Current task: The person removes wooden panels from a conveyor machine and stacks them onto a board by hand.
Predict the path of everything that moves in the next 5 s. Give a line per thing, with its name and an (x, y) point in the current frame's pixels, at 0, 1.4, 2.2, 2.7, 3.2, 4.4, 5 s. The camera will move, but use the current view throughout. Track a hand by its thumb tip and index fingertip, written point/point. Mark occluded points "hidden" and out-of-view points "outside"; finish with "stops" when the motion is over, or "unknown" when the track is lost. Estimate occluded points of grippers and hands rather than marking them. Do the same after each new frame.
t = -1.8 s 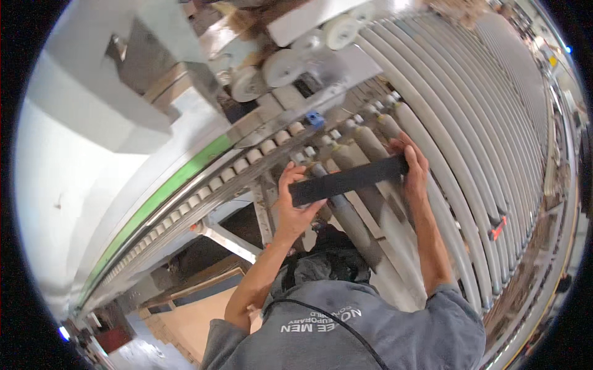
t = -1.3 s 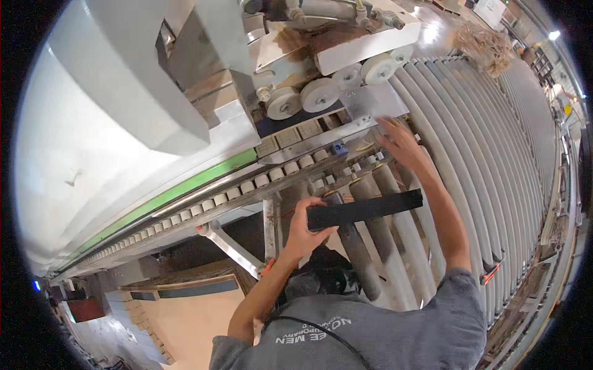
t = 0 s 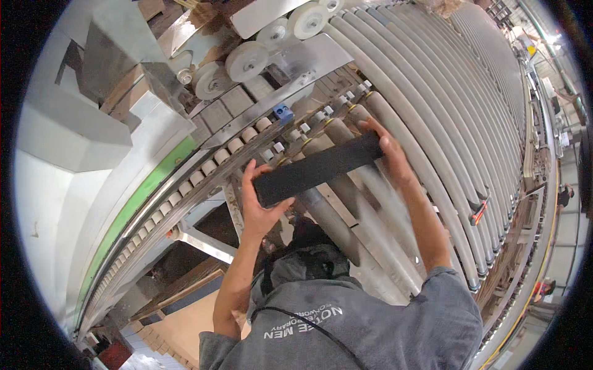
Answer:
thick stack of black wooden panels: (319, 169) (319, 167) (318, 165) (317, 161) (317, 168) (318, 167) (302, 182)
single black wooden panel: hidden (240, 93) (318, 140) hidden hidden hidden hidden
left hand: (295, 199)/(263, 167) (297, 197)/(270, 165) (298, 197)/(247, 155) (295, 192)/(248, 151) (298, 199)/(259, 160) (296, 199)/(261, 168) (301, 212)/(262, 179)
right hand: (387, 138)/(369, 122) (278, 79)/(274, 68) (361, 124)/(350, 114) (389, 133)/(369, 117) (383, 130)/(368, 125) (321, 107)/(317, 85) (344, 191)/(316, 145)

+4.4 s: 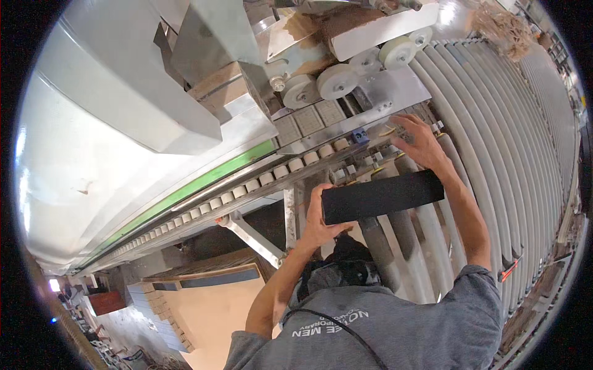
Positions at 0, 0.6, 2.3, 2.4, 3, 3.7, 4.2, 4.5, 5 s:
thick stack of black wooden panels: (383, 196) (363, 207) outside outside (184, 352) stops
left hand: (355, 221)/(331, 185) (357, 233)/(330, 195) outside outside (188, 352)/(189, 348) (186, 351)/(191, 348) (188, 349)/(193, 350) stops
right hand: (397, 140)/(396, 118) (399, 223)/(385, 175) (225, 354)/(214, 347) (226, 352)/(214, 346) (230, 349)/(217, 343) stops

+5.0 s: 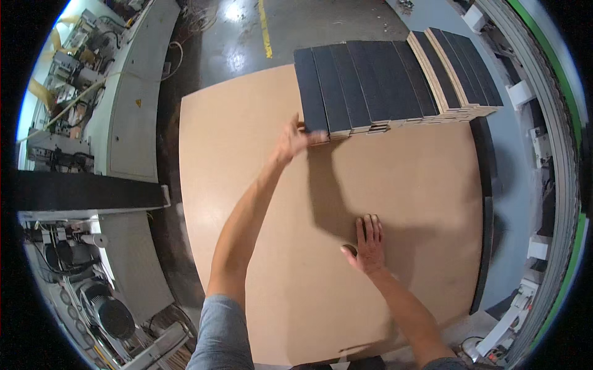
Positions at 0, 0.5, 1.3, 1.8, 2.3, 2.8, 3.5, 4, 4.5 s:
left hand: (323, 131)/(307, 121) (280, 84)/(289, 90) (278, 100)/(287, 99) outside (405, 362)/(403, 354) (447, 356)/(445, 352) (497, 369)/(503, 363) unknown
right hand: (345, 248)/(361, 221) (345, 248)/(361, 222) (344, 247)/(361, 222) (349, 259)/(359, 237) outside unknown

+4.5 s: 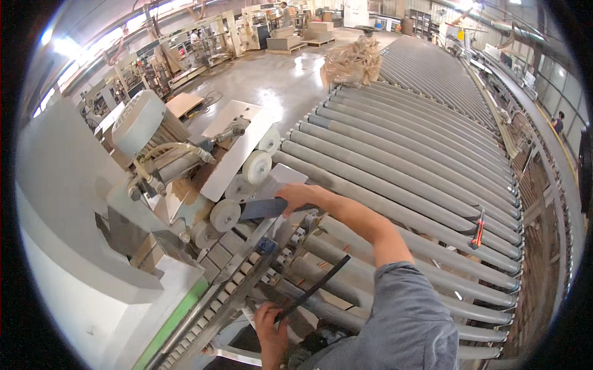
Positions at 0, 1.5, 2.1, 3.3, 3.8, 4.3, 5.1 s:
thin stack of black wooden panels: (313, 290) (305, 276) (307, 272) stops
single black wooden panel: hidden (215, 243) (246, 222) hidden hidden hidden hidden
left hand: (287, 319)/(280, 310) (286, 299)/(270, 294) (289, 298)/(274, 290) (296, 293)/(272, 286) (300, 290)/(269, 281) (300, 291)/(274, 286) (300, 291)/(276, 286)
right hand: (287, 215)/(278, 200) (325, 231)/(321, 224) (268, 212)/(263, 202) (341, 221)/(334, 216) stops

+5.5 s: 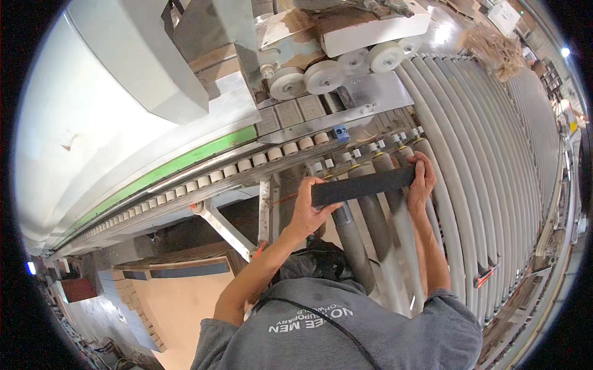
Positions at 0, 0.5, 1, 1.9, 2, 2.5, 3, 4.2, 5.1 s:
thin stack of black wooden panels: (363, 186) (364, 186) (366, 185) (366, 186) (366, 185) (339, 205) (243, 318) (157, 349) (127, 309)
left hand: (341, 204)/(320, 180) (341, 204)/(321, 182) (341, 203)/(325, 182) (343, 205)/(325, 182) (342, 206)/(324, 182) (315, 225)/(292, 202) (218, 332)/(200, 315) (162, 350)/(162, 346) (128, 310)/(131, 310)
right hand: (421, 161)/(416, 154) (421, 160)/(415, 153) (422, 160)/(416, 152) (423, 158)/(419, 149) (423, 158)/(418, 150) (389, 195)/(386, 175) (286, 316)/(269, 293) (182, 322)/(171, 310) (187, 317)/(175, 307)

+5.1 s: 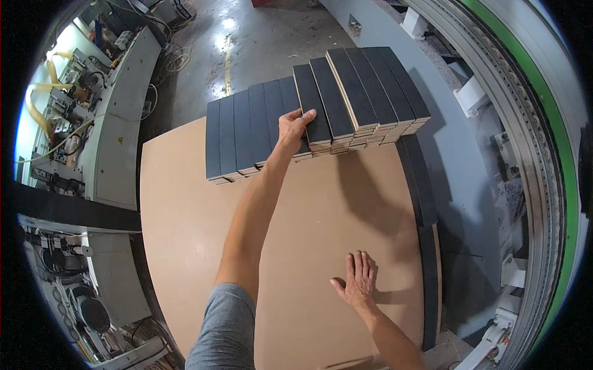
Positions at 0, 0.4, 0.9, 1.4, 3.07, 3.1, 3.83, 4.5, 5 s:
left hand: (315, 112)/(305, 112) (313, 112)/(308, 114) (308, 120)/(302, 117) (315, 150)/(300, 112) outside outside outside outside outside
right hand: (335, 280)/(351, 256) (334, 281)/(351, 257) (333, 281)/(351, 257) (334, 281)/(351, 256) (339, 283)/(346, 265) (343, 291)/(343, 276) unknown

